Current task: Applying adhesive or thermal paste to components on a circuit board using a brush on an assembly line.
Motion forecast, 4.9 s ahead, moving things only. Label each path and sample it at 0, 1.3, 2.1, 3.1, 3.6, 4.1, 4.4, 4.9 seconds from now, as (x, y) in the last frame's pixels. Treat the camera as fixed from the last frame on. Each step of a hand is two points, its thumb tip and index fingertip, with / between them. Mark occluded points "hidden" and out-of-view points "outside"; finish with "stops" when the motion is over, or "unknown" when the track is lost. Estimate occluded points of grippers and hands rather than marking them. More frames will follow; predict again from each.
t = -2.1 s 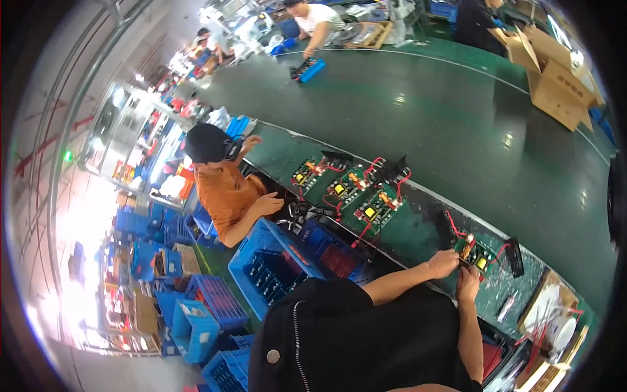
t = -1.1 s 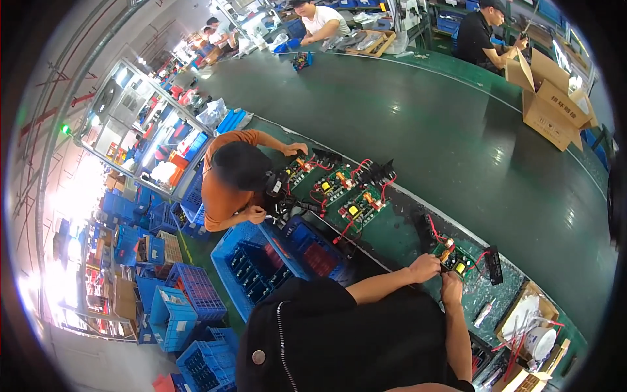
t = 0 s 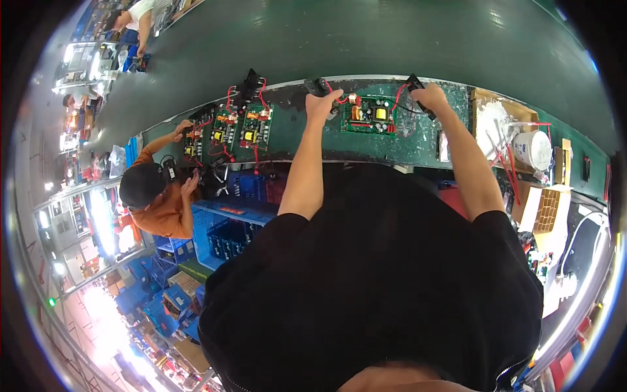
green circuit board with black end panels: (370, 115) (228, 150) (177, 143) (206, 132) (193, 133) stops
left hand: (338, 90)/(329, 94) (208, 121)/(197, 118) (169, 117)/(159, 110) (205, 111)/(195, 110) (214, 145)/(213, 147) (249, 93)/(238, 91) (266, 86)/(256, 77) (240, 91)/(235, 95)
right hand: (415, 94)/(422, 91) (250, 126)/(267, 126) (190, 169)/(190, 172) (218, 165)/(220, 169) (248, 159)/(251, 166) (239, 164)/(245, 167) (241, 158)/(247, 164) (216, 157)/(223, 164)

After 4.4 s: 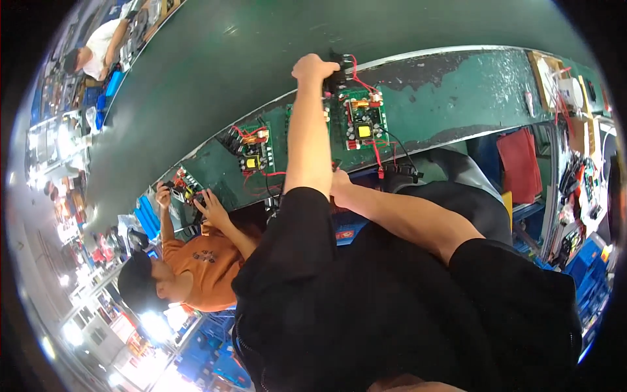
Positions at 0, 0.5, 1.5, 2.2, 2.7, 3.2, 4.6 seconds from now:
green circuit board with fan panel: (308, 122) (306, 129) (490, 97) (477, 87) stops
red-handled paste brush: hidden hidden (561, 110) (561, 110) (557, 101) (568, 92) (502, 59)
left hand: (342, 68)/(318, 61) (319, 75)/(308, 82) (406, 69)/(402, 79) (392, 91)/(390, 97) (418, 104)/(413, 106) (421, 117)/(416, 119) (469, 101)/(437, 91)
right hand: (319, 166)/(323, 172) (311, 169)/(317, 178) (510, 100)/(503, 107) (550, 107)/(546, 105) (564, 113)/(563, 115) (580, 99)/(577, 97) (513, 46)/(508, 47)

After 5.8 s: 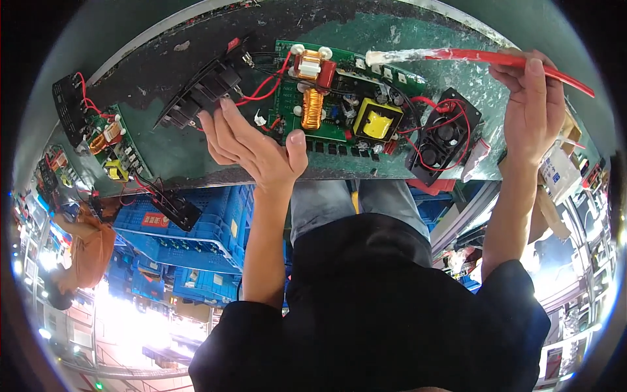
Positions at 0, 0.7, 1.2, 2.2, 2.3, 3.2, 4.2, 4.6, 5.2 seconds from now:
red-handled paste brush: (482, 58) (484, 63) (487, 61) (496, 73) (501, 75) (500, 79) (562, 174) (536, 161) (516, 146)
right hand: (535, 64)/(520, 45) (540, 67)/(525, 51) (542, 71)/(527, 50) (547, 79)/(533, 56) (553, 84)/(540, 61) (552, 86)/(539, 63) (566, 203)/(568, 199) (542, 186)/(542, 180) (517, 181)/(514, 175)

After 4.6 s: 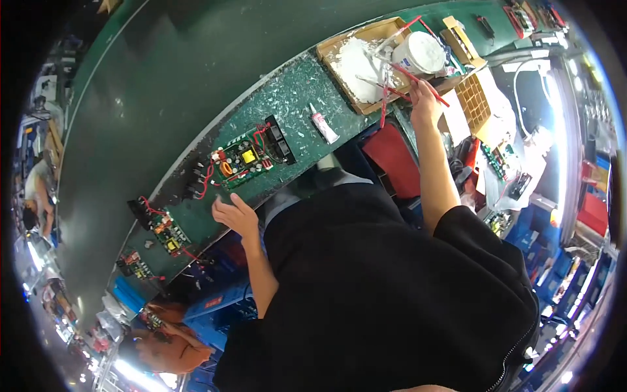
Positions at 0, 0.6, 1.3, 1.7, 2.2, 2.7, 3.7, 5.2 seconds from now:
red-handled paste brush: (413, 77) (397, 89) (388, 97) (410, 82) (403, 45) (417, 49) stops
white and pink glue tube: (323, 125) (323, 125) (323, 125) (323, 125) (323, 125) (323, 125) (318, 119) (339, 138)
left hand: (236, 194)/(221, 195) (226, 213)/(220, 218) (232, 219)/(224, 222) (234, 222)/(230, 225) (235, 228)/(231, 231) (230, 235)/(229, 236) (238, 204)/(237, 206) (273, 150)/(270, 145)
right hand: (424, 81)/(423, 79) (413, 105)/(411, 105) (399, 122)/(403, 122) (440, 99)/(440, 96) (428, 37)/(428, 27) (466, 43)/(471, 40) (320, 123)/(330, 117) (360, 138)/(347, 132)

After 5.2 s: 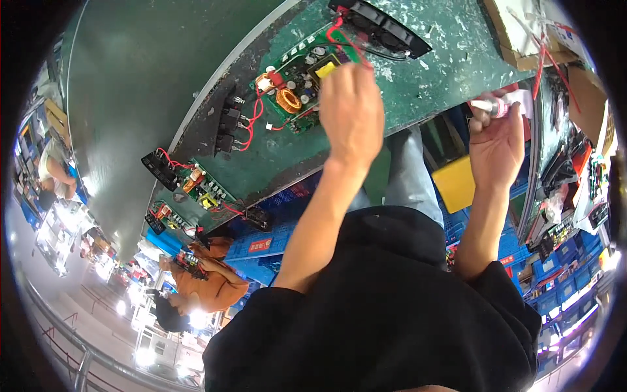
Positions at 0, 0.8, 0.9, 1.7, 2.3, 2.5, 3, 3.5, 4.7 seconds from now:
green circuit board with fan panel: (306, 80) (307, 87) (307, 87) (307, 87) (307, 87) (307, 87) (307, 87) (307, 87) (318, 77)
white and pink glue tube: (504, 104) (399, 65) (390, 66) (375, 67) (375, 64) (375, 64) (376, 62) (494, 75) hidden
left hand: (375, 79)/(369, 71) (414, 113)/(406, 88) (416, 114)/(408, 88) (418, 112)/(411, 88) (418, 114)/(411, 89) (418, 114)/(410, 90) (418, 114)/(407, 85) (402, 114)/(390, 82) (281, 106)/(255, 111)
right hand: (521, 112)/(502, 91) (396, 74)/(400, 62) (391, 73)/(395, 61) (378, 73)/(386, 57) (382, 65)/(386, 56) (381, 65)/(388, 55) (390, 65)/(393, 55) (505, 72)/(496, 64) (375, 7)/(376, 10)

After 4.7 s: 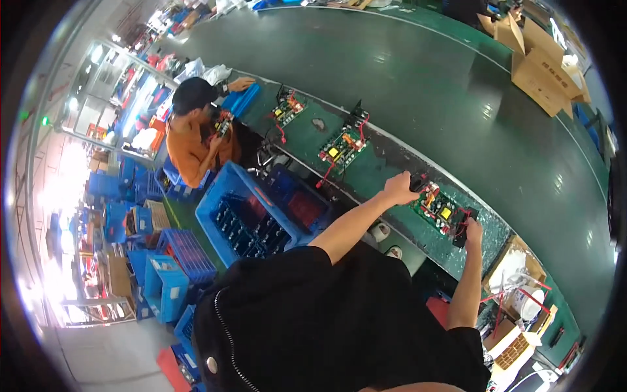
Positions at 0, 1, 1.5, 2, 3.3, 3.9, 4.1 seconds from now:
green circuit board with fan panel: (438, 209) (342, 119) (310, 139) (317, 137) stops
green circuit board with red and black leads: (343, 148) (343, 148) (343, 148) (343, 148) (375, 170) (424, 211) (423, 211)
left hand: (418, 196)/(408, 182) (336, 100)/(324, 87) (330, 128)/(330, 112) (338, 118)/(332, 109) (386, 130)/(374, 132) (407, 168)/(402, 173) (397, 168)/(392, 174)
right hand: (469, 221)/(467, 223) (377, 140)/(382, 139) (311, 161)/(307, 165) (317, 170)/(319, 177) (398, 210)/(410, 217) (468, 218)/(473, 214) (476, 204)/(484, 193)

